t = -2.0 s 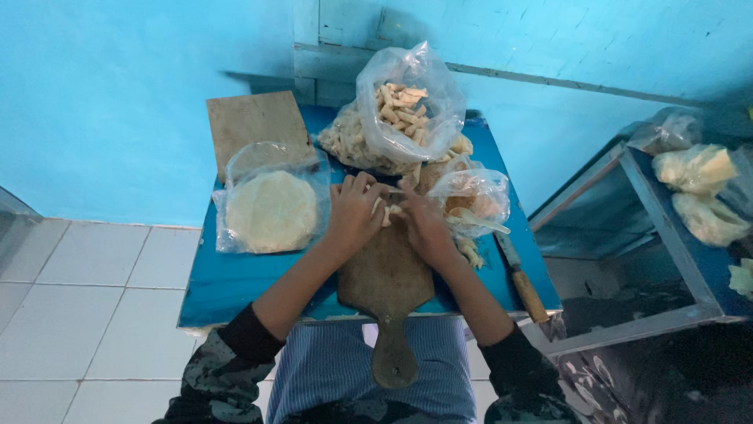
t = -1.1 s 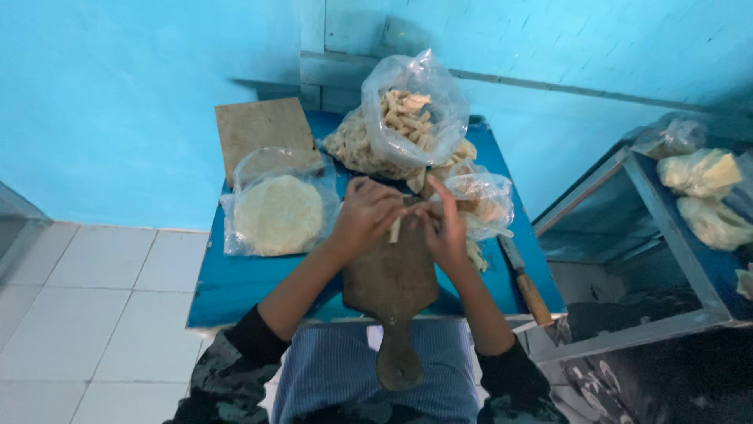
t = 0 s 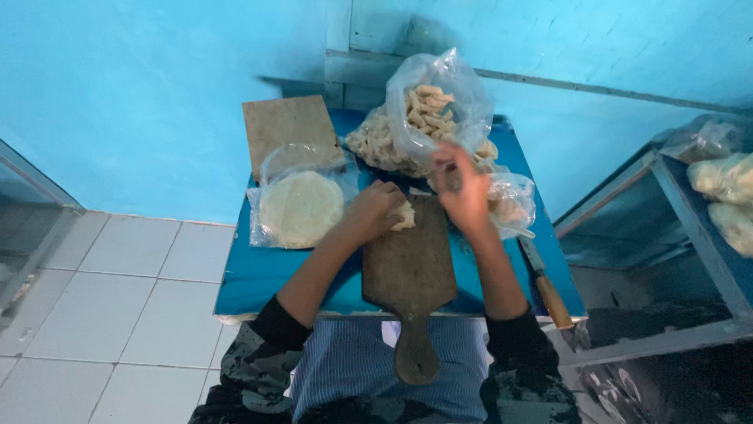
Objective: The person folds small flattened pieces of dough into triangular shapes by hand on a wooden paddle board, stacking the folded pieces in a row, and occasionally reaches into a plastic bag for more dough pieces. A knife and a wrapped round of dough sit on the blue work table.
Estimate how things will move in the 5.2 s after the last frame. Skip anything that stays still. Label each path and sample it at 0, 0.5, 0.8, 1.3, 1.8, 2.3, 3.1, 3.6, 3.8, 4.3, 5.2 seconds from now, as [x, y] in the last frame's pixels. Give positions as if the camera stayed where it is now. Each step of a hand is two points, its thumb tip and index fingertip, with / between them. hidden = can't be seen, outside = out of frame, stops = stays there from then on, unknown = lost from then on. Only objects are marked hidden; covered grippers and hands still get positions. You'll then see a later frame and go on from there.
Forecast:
triangular dough sheet: hidden [403, 209] [400, 210] [422, 209] [426, 237] stops
triangular dough sheet: hidden hidden hidden hidden hidden hidden [396, 211] [411, 209] [411, 222] [421, 243] [426, 244]
left hand: [398, 221]/[402, 202] [394, 215]/[390, 207] [390, 199]/[392, 196] [413, 216]/[415, 207] [407, 241]/[407, 214] [410, 239]/[409, 218] [388, 196]/[386, 194] [408, 211]/[410, 200] [418, 220]/[417, 201] [411, 254]/[414, 225] [417, 239]/[421, 217]
right hand: [436, 169]/[437, 150] [412, 218]/[408, 192] [411, 219]/[407, 191] [436, 195]/[432, 181] [430, 233]/[430, 201] [428, 245]/[429, 203] [412, 228]/[405, 202] [438, 198]/[428, 180] [432, 218]/[437, 180] [433, 251]/[424, 223] [436, 246]/[432, 192]

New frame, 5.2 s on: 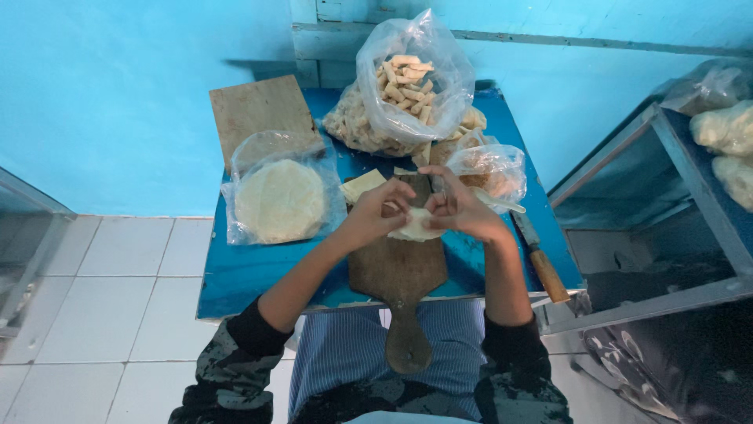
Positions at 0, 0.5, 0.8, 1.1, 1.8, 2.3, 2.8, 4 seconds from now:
triangular dough sheet: [415, 225] [412, 234] [410, 240] stops
triangular dough sheet: hidden hidden [380, 188] [386, 195] [352, 160] [410, 208] [417, 239] [412, 253]
left hand: [407, 220]/[411, 197] [402, 234]/[406, 209] [391, 208]/[387, 199] [384, 202]/[381, 194] [338, 138]/[337, 135] [416, 213]/[415, 193] [403, 251]/[404, 227] [352, 145]/[350, 147]
right hand: [427, 226]/[419, 170] [425, 241]/[414, 197] [420, 218]/[418, 185] [414, 210]/[411, 179] [405, 215]/[396, 185] [421, 188]/[418, 165] [429, 241]/[435, 203] [401, 215]/[396, 182]

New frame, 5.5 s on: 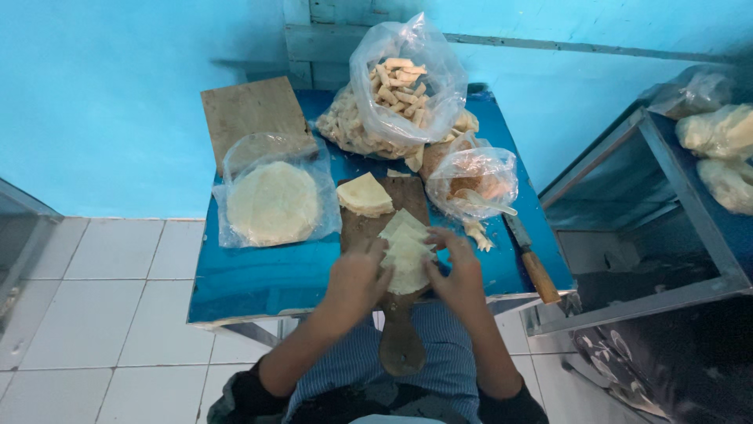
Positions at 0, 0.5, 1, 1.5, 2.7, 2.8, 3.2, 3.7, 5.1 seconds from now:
triangular dough sheet: hidden [371, 194] [377, 194] [376, 196] [331, 162] [321, 156] [402, 212] [407, 269] [409, 284]
left hand: [390, 269]/[386, 246] [371, 188]/[369, 177] [372, 204]/[370, 197] [371, 192]/[371, 190] [320, 133]/[321, 137] [309, 130]/[311, 132] [405, 218]/[400, 201] [390, 218]/[392, 209] [399, 288]/[400, 270]
right hand: [424, 262]/[431, 230] [433, 258]/[442, 228] [420, 231]/[422, 207] [396, 212]/[386, 187] [396, 212]/[386, 186] [395, 214]/[388, 186] [422, 194]/[405, 178] [417, 262]/[418, 230] [419, 285]/[433, 251]

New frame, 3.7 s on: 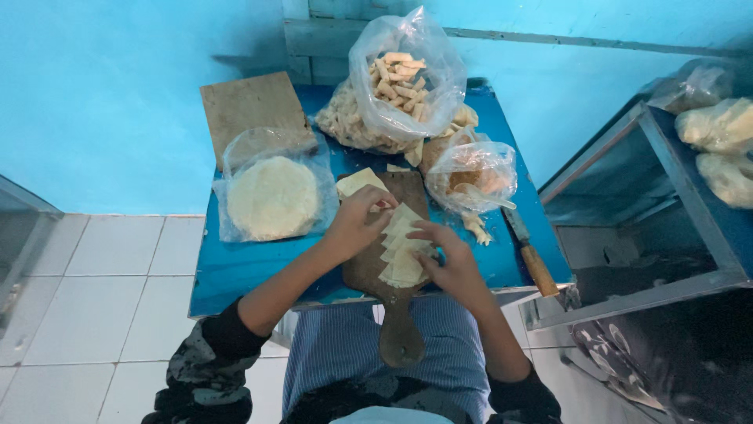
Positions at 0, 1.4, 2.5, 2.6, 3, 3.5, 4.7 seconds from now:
triangular dough sheet: hidden hidden [377, 196] [377, 193] [365, 178] [357, 173] [396, 188]
left hand: [389, 214]/[392, 204] [398, 282]/[399, 264] [375, 189]/[375, 184] [375, 183]/[373, 179] [358, 157]/[357, 156] [348, 144]/[347, 143] [390, 194]/[391, 180]
right hand: [416, 257]/[418, 225] [419, 280]/[432, 246] [406, 188]/[403, 166] [401, 192]/[398, 169] [391, 207]/[384, 177] [379, 212]/[373, 183] [417, 171]/[398, 158]

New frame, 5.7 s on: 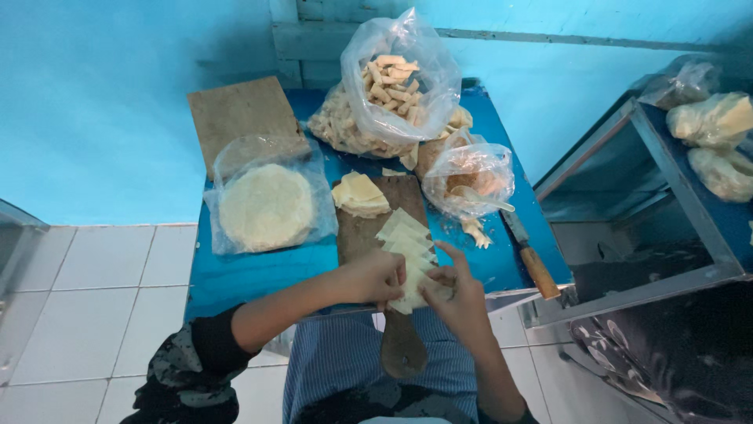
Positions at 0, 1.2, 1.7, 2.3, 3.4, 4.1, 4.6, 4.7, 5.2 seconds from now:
left hand: [400, 293]/[396, 284] [399, 226]/[391, 219] [400, 227]/[393, 217] [400, 226]/[395, 215] stops
right hand: [420, 285]/[437, 242] [490, 266]/[481, 242] [489, 274]/[477, 254] [442, 292]/[422, 275] [437, 275]/[407, 251] [445, 263]/[419, 241] [441, 249]/[415, 225] [434, 244]/[410, 220] [435, 246]/[412, 224]

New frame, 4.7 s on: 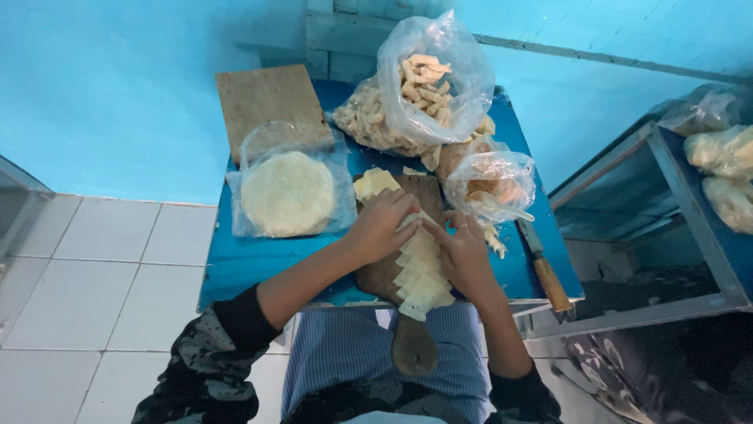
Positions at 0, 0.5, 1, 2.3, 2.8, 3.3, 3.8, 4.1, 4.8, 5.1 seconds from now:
small plastic spoon: [507, 208] [507, 208] [507, 208] [497, 202] [497, 186] [490, 185] [494, 193] [498, 194] [492, 242] [455, 284]
left hand: [418, 226]/[413, 212] [415, 223]/[412, 209] [417, 223]/[411, 209] [409, 217]/[406, 205] [406, 213]/[404, 202] [408, 213]/[404, 203] [406, 214]/[402, 203] [408, 213]/[403, 204] [396, 290]/[398, 270] [400, 308]/[405, 292]
right hand: [444, 246]/[424, 221] [445, 249]/[425, 225] [445, 237]/[427, 219] [496, 212]/[516, 187] [508, 192]/[519, 170] [497, 184]/[499, 163] [511, 191]/[518, 170] [523, 192]/[531, 172] [534, 243]/[541, 224] [494, 279]/[499, 259]

